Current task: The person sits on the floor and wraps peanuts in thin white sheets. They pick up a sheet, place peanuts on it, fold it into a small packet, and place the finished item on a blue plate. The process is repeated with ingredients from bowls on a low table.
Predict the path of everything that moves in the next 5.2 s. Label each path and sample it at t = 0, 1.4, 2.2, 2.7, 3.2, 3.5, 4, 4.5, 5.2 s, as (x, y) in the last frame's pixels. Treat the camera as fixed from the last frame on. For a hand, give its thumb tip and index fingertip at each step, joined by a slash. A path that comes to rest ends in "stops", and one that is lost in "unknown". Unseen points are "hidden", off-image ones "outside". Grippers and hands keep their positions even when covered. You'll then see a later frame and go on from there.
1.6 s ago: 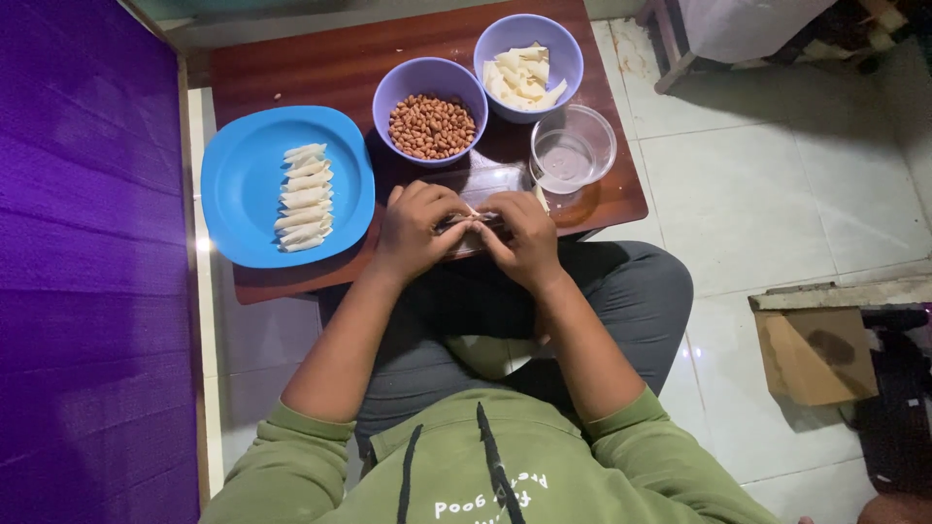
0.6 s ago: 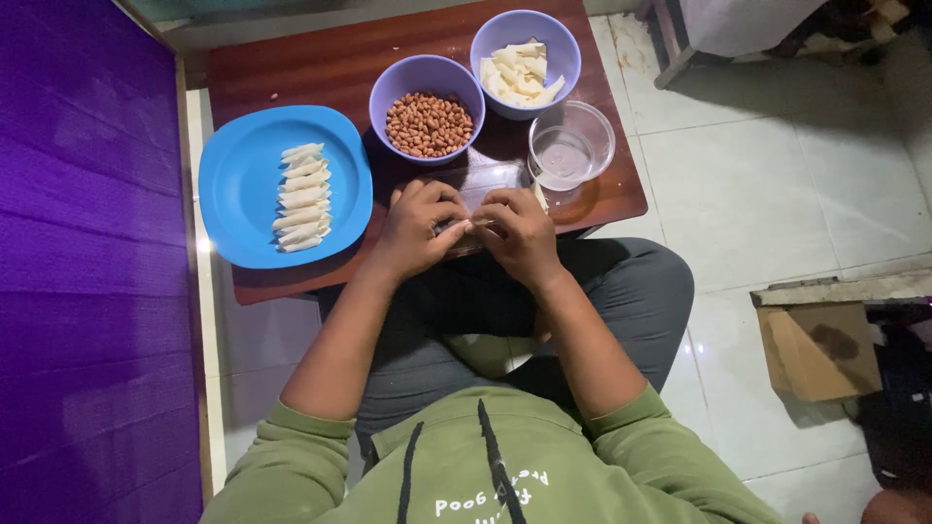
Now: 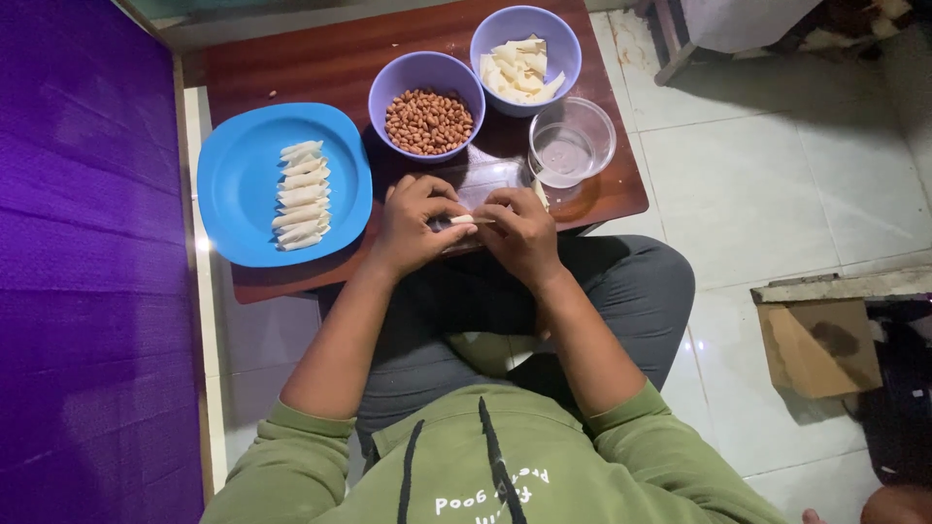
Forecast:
small white rolled packet: (466, 220) (462, 220) (462, 217) (469, 202) (525, 146) (517, 135) (528, 150) (524, 159) (524, 202)
left hand: (473, 227)/(466, 219) (471, 225)/(464, 221) (473, 222)/(465, 218) (470, 206)/(463, 204) (516, 151)/(522, 156) (511, 143)/(516, 142) (520, 159)/(520, 149) (522, 167)/(522, 159) (523, 212)/(523, 200)
right hand: (476, 216)/(474, 214) (472, 222)/(475, 214) (475, 221)/(475, 208) (588, 168)/(581, 162) (572, 146)/(579, 166) (578, 162)/(564, 145) (556, 200)/(538, 157) (549, 192)/(531, 171) (529, 213)/(538, 198)

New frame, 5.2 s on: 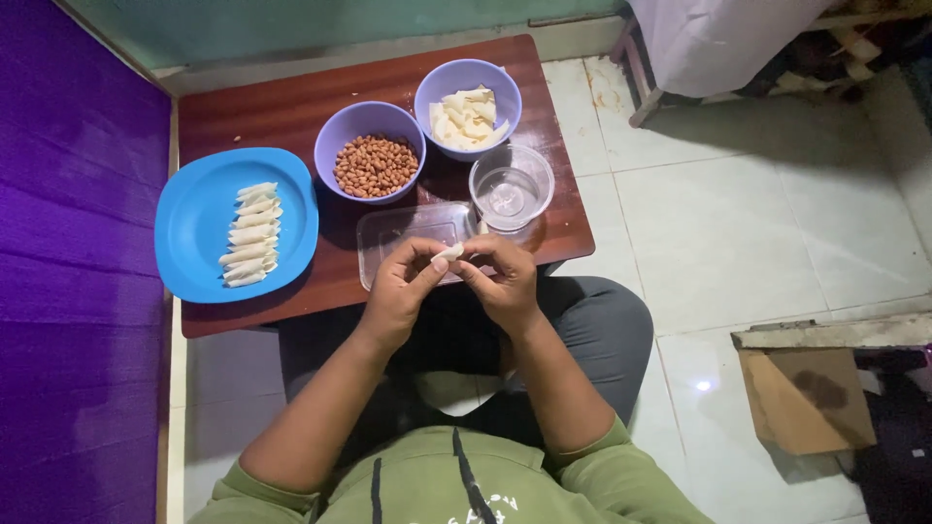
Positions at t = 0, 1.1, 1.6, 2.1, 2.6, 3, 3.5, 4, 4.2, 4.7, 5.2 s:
small white rolled packet: (449, 253) (468, 281) (452, 250) (440, 261) (445, 257) (446, 253) (441, 252) (447, 254) stops
left hand: (446, 263)/(448, 251) (463, 294)/(466, 297) (447, 263)/(444, 272) (445, 269)/(434, 277) (441, 265)/(446, 254) stops
right hand: (454, 263)/(463, 248) (453, 298)/(461, 281) (456, 280)/(469, 225) (439, 271)/(435, 254) (445, 260)/(445, 255) (444, 256)/(448, 248) (446, 253)/(449, 250) (447, 252)/(452, 254) stops

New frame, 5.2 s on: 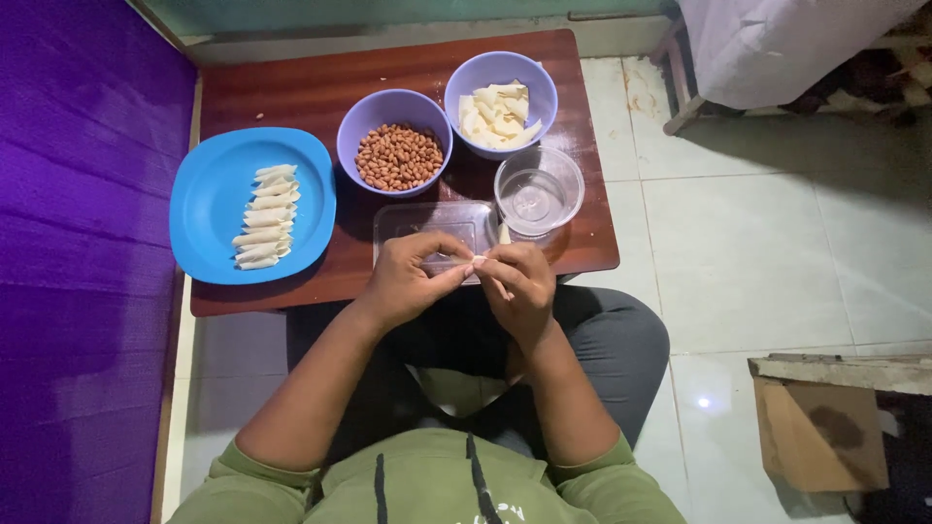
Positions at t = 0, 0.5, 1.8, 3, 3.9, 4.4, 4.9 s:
left hand: (467, 273)/(468, 259) (467, 274)/(468, 260) (466, 273)/(463, 252) (470, 275)/(462, 241) stops

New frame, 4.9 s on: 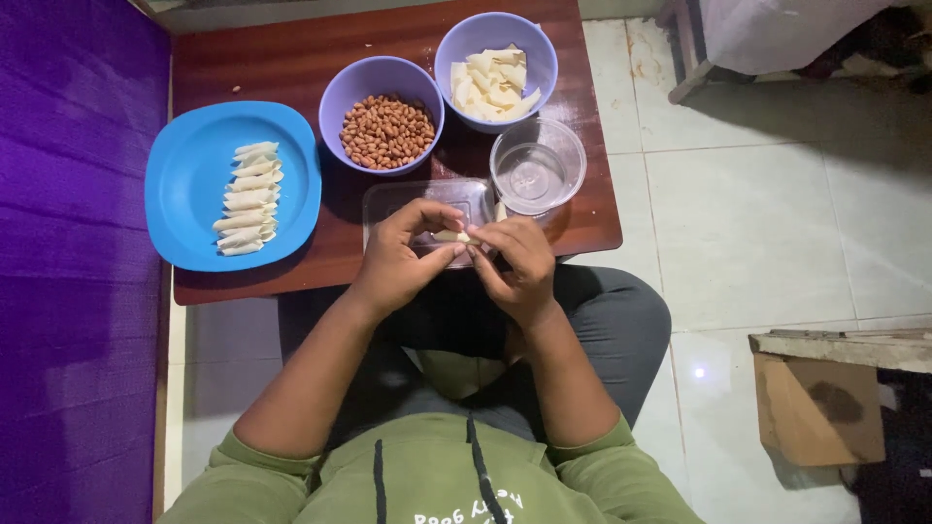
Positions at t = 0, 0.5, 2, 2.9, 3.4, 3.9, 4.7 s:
left hand: (464, 251)/(462, 217) (463, 248)/(461, 216) (456, 241)/(453, 216) (460, 245)/(464, 228) (458, 247)/(464, 232) (462, 243)/(460, 217) (438, 250)/(431, 215)
right hand: (469, 243)/(470, 230) (467, 243)/(470, 231) (470, 238)/(464, 237) (472, 239)/(472, 241) (467, 240)/(473, 233) (466, 240)/(470, 233) (442, 248)/(445, 233)

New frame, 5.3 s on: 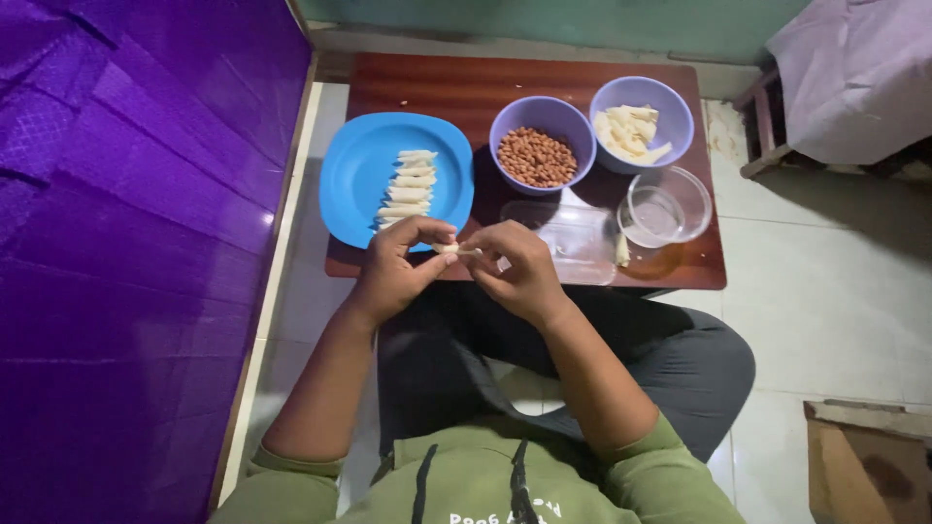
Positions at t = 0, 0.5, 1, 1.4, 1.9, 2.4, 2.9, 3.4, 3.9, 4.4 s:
small white rolled packet: (451, 249) (393, 162) (393, 152) (409, 166) stops
left hand: (454, 259)/(455, 231) (372, 167)/(368, 147) (373, 174)/(381, 151) (406, 197)/(408, 168) (482, 276)/(488, 251) (548, 291)/(558, 271) (584, 194)/(593, 180) (572, 151)/(576, 139) (584, 161)/(592, 149) (577, 150)/(573, 150)
right hand: (464, 261)/(466, 246) (401, 171)/(398, 159) (411, 169)/(408, 170) (419, 207)/(417, 186) (560, 291)/(560, 275) (631, 317)/(634, 301) (664, 219)/(665, 202) (637, 174)/(627, 166) (617, 171)/(608, 169) (635, 172)/(619, 166)

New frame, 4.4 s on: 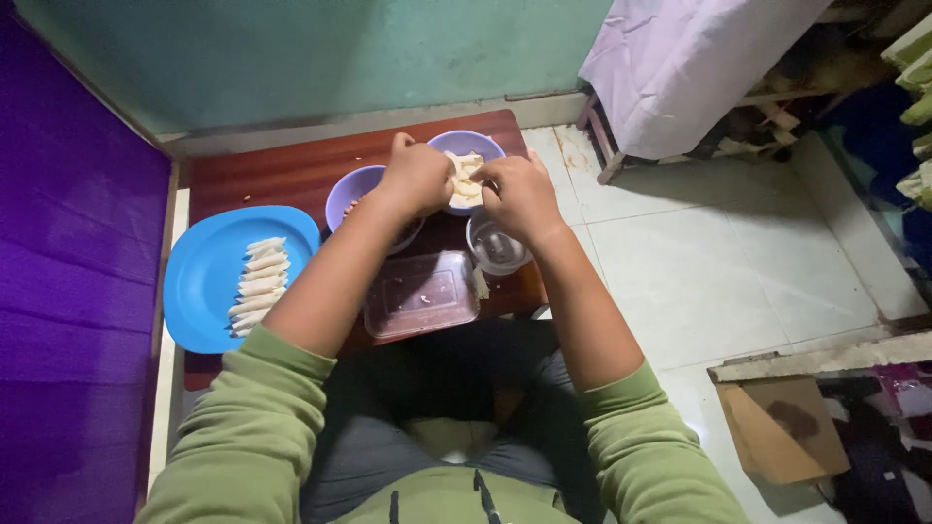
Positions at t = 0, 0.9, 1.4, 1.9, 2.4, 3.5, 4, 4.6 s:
thin white wrapper sheet: (465, 179) (436, 260) (432, 266) (427, 266) (430, 271) stops
left hand: (445, 181)/(443, 183) (430, 261)/(419, 233) (424, 258)/(424, 254) (423, 266)/(425, 247) (426, 265)/(427, 254) (422, 274)/(423, 262) (417, 276)/(424, 275) (424, 278)/(430, 261)
right hand: (490, 185)/(476, 183) (442, 265)/(454, 240) (443, 267)/(449, 259) (441, 272)/(430, 257) (447, 277)/(437, 255) stops

